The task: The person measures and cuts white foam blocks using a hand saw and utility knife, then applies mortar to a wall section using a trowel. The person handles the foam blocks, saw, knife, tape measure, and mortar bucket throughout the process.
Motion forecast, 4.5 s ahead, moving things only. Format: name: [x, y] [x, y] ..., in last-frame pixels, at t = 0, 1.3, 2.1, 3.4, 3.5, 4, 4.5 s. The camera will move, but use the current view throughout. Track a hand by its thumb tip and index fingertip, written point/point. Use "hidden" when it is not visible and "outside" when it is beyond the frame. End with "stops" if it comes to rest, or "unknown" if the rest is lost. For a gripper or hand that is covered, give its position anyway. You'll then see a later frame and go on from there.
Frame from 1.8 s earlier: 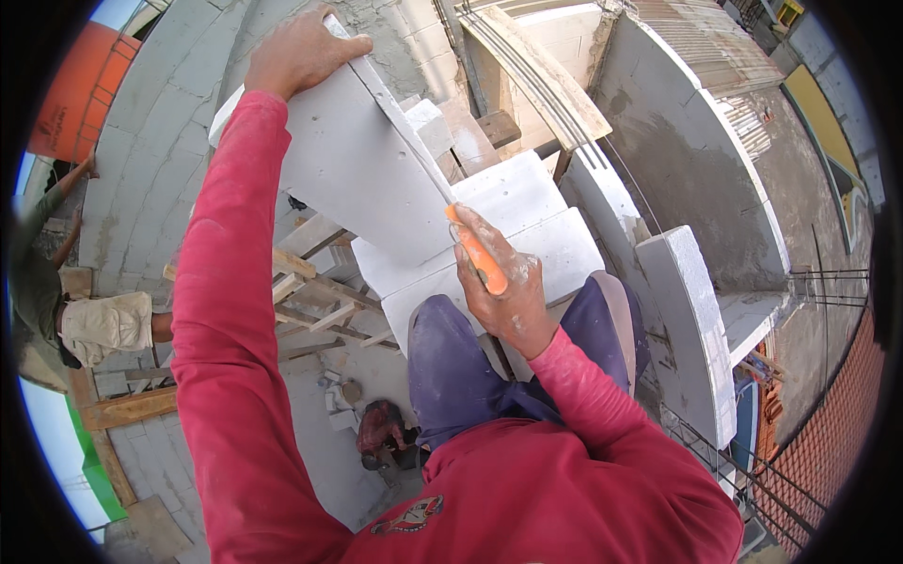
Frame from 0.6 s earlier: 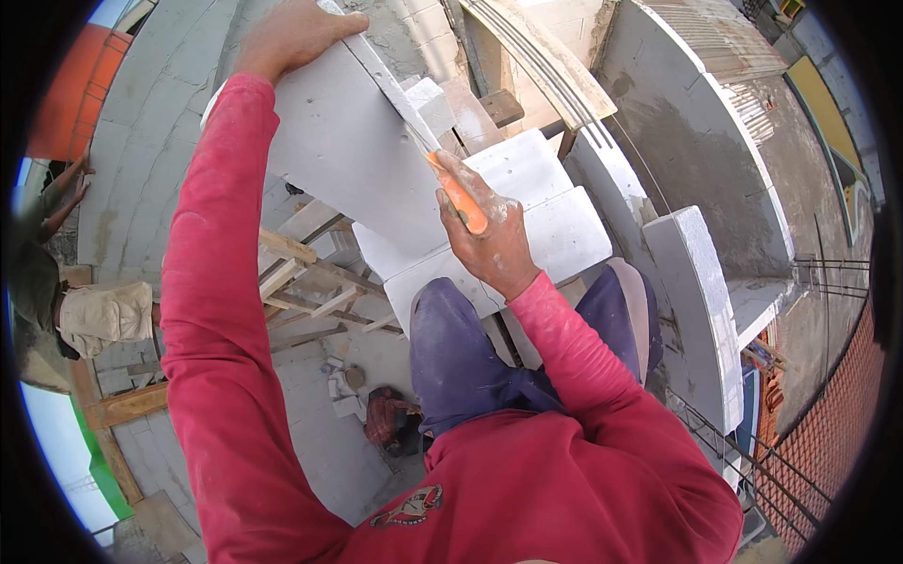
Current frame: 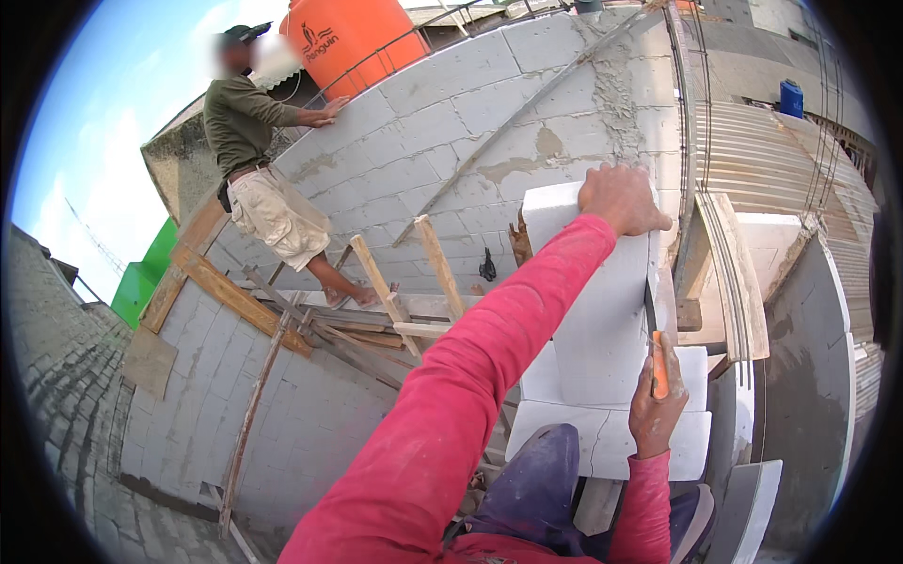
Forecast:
large white foam block: [600, 299] [607, 347] [603, 338] [607, 314] stops
hand saw with orange handle: [655, 336] [656, 381] [653, 382] [649, 431] [655, 378] [645, 426] [659, 383]
left hand: [654, 223]/[631, 180] [676, 257]/[654, 205] [672, 238]/[652, 196] [661, 214]/[636, 175] stops
right hand: [647, 374]/[657, 348] [646, 409]/[657, 384] [652, 420]/[662, 394] [632, 453]/[651, 431] [634, 425]/[653, 401] [632, 440]/[653, 416] [639, 426]/[658, 403]

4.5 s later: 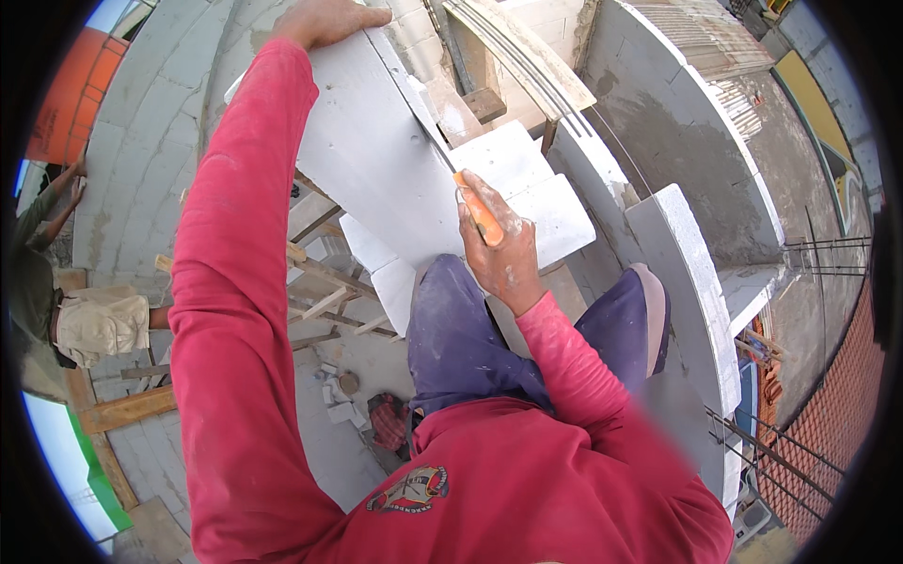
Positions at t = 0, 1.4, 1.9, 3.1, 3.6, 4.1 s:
hand saw with orange handle: [457, 175] [445, 164] [469, 211] [466, 218] [462, 208] [490, 251]
right hand: [465, 229]/[471, 194] [459, 214]/[463, 186] [480, 234]/[476, 206] [473, 262]/[476, 227] [467, 246]/[471, 213] [486, 267]/[489, 235]

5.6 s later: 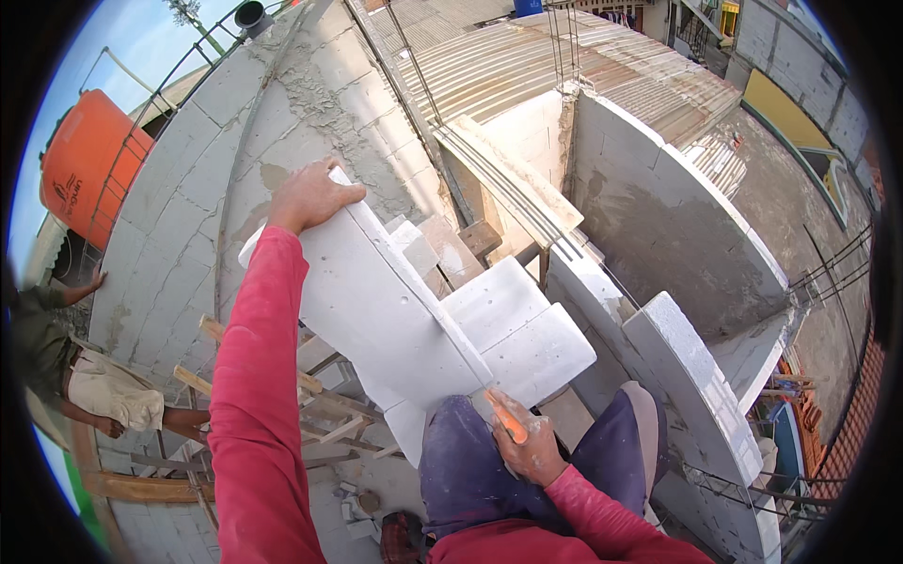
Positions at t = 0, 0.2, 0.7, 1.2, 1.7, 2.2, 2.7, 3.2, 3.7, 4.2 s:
large white foam block: [384, 303] [353, 311] [369, 313] [373, 304] [369, 308] [362, 308] [359, 310] [369, 308] [364, 307] [369, 317]
hand saw with orange handle: [488, 395] [465, 384] [492, 408] [458, 358] [468, 369] [487, 403] [460, 376] [469, 373] [480, 371] [388, 199]
left hand: [356, 196]/[333, 172] [343, 209]/[322, 184] [339, 190]/[324, 179] [349, 180]/[333, 173] [343, 183]/[329, 174] [334, 183]/[320, 174] [333, 182]/[321, 181] [340, 183]/[330, 183] [346, 193]/[325, 172] [357, 208]/[328, 178]
right hand: [494, 420]/[490, 393] [476, 415]/[474, 388] [488, 425]/[485, 399] [469, 397]/[465, 373] [477, 409]/[475, 383] [493, 425]/[491, 397] [476, 412]/[476, 386] [482, 417]/[480, 392] [491, 403]/[488, 379] [403, 225]/[404, 207]

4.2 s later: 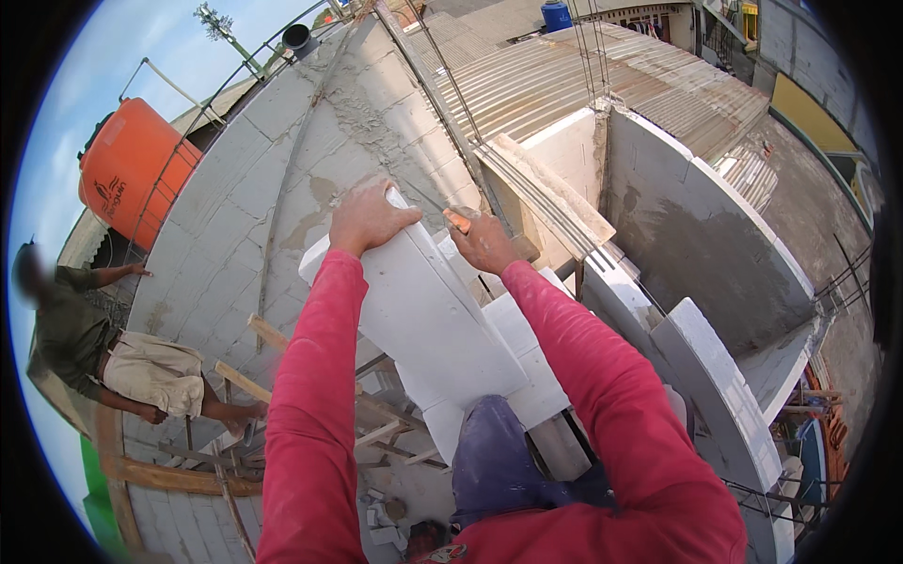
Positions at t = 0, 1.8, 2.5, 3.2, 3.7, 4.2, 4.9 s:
large white foam block: [420, 313] [414, 334] [436, 337] [403, 341] [404, 345] [371, 372] [366, 401]
hand saw with orange handle: [440, 209] [634, 310] [740, 302] [757, 216] [621, 238] [530, 243] [505, 368]
wedge-shaped white foam offcut: hidden [620, 280] [770, 352] hidden hidden hidden hidden
left hand: [414, 215]/[386, 187] [385, 276]/[374, 242] [379, 256]/[370, 215] [401, 274]/[387, 222] [402, 279]/[367, 225] [355, 322]/[309, 270] [285, 383]/[255, 347]
right hand: [454, 232]/[454, 216] [606, 333]/[622, 275] [714, 384]/[742, 316] [712, 201]/[721, 189] [705, 281]/[709, 259] [601, 280]/[594, 257] [555, 368]/[546, 362]

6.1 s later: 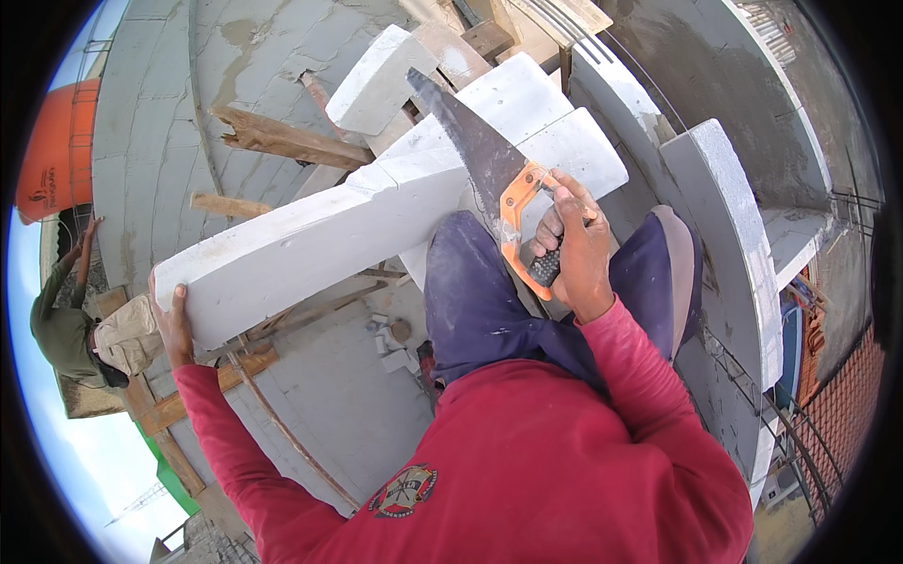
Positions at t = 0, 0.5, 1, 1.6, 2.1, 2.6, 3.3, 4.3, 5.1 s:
large white foam block: [310, 243] [304, 250] [300, 252] [297, 256] [295, 262] [299, 257] [305, 245] [304, 241] [297, 244]
hand saw with orange handle: [494, 172] [437, 212] [435, 206] [434, 201] [430, 195] [443, 206] [430, 234] [460, 179] [450, 202]
left hand: [179, 283]/[164, 264] [176, 284]/[163, 266] [182, 279]/[163, 258] [192, 285]/[159, 262] [193, 290]/[157, 264] [195, 275]/[158, 249] [190, 256]/[159, 232] stops
right hand: [560, 192]/[548, 174] [501, 223]/[489, 208] [488, 219]/[478, 205] [484, 201]/[471, 192] [488, 199]/[478, 188] [509, 198]/[496, 185] [464, 289]/[450, 253] [519, 182]/[499, 172] [507, 207]/[491, 197]

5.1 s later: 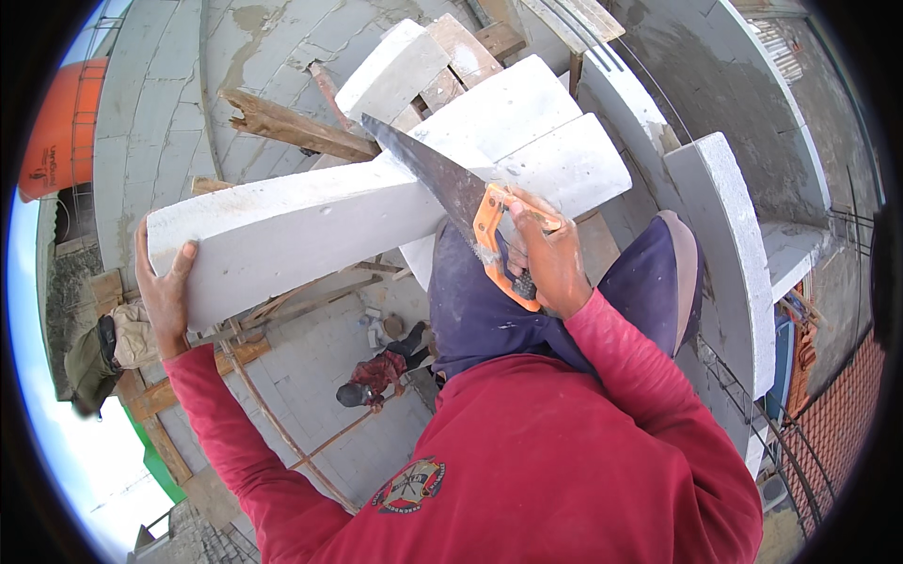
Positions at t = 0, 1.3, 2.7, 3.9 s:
large white foam block: [303, 233] [302, 233] [303, 233] [298, 295]
hand saw with orange handle: [460, 197] [465, 195] [452, 187] [459, 248]
left hand: [189, 241]/[158, 215] [189, 240]/[158, 216] [199, 237]/[159, 207] [194, 220]/[203, 205]
right hand: [517, 206]/[501, 195] [518, 217]/[508, 202] [509, 171]/[489, 169] [389, 280]/[390, 183]

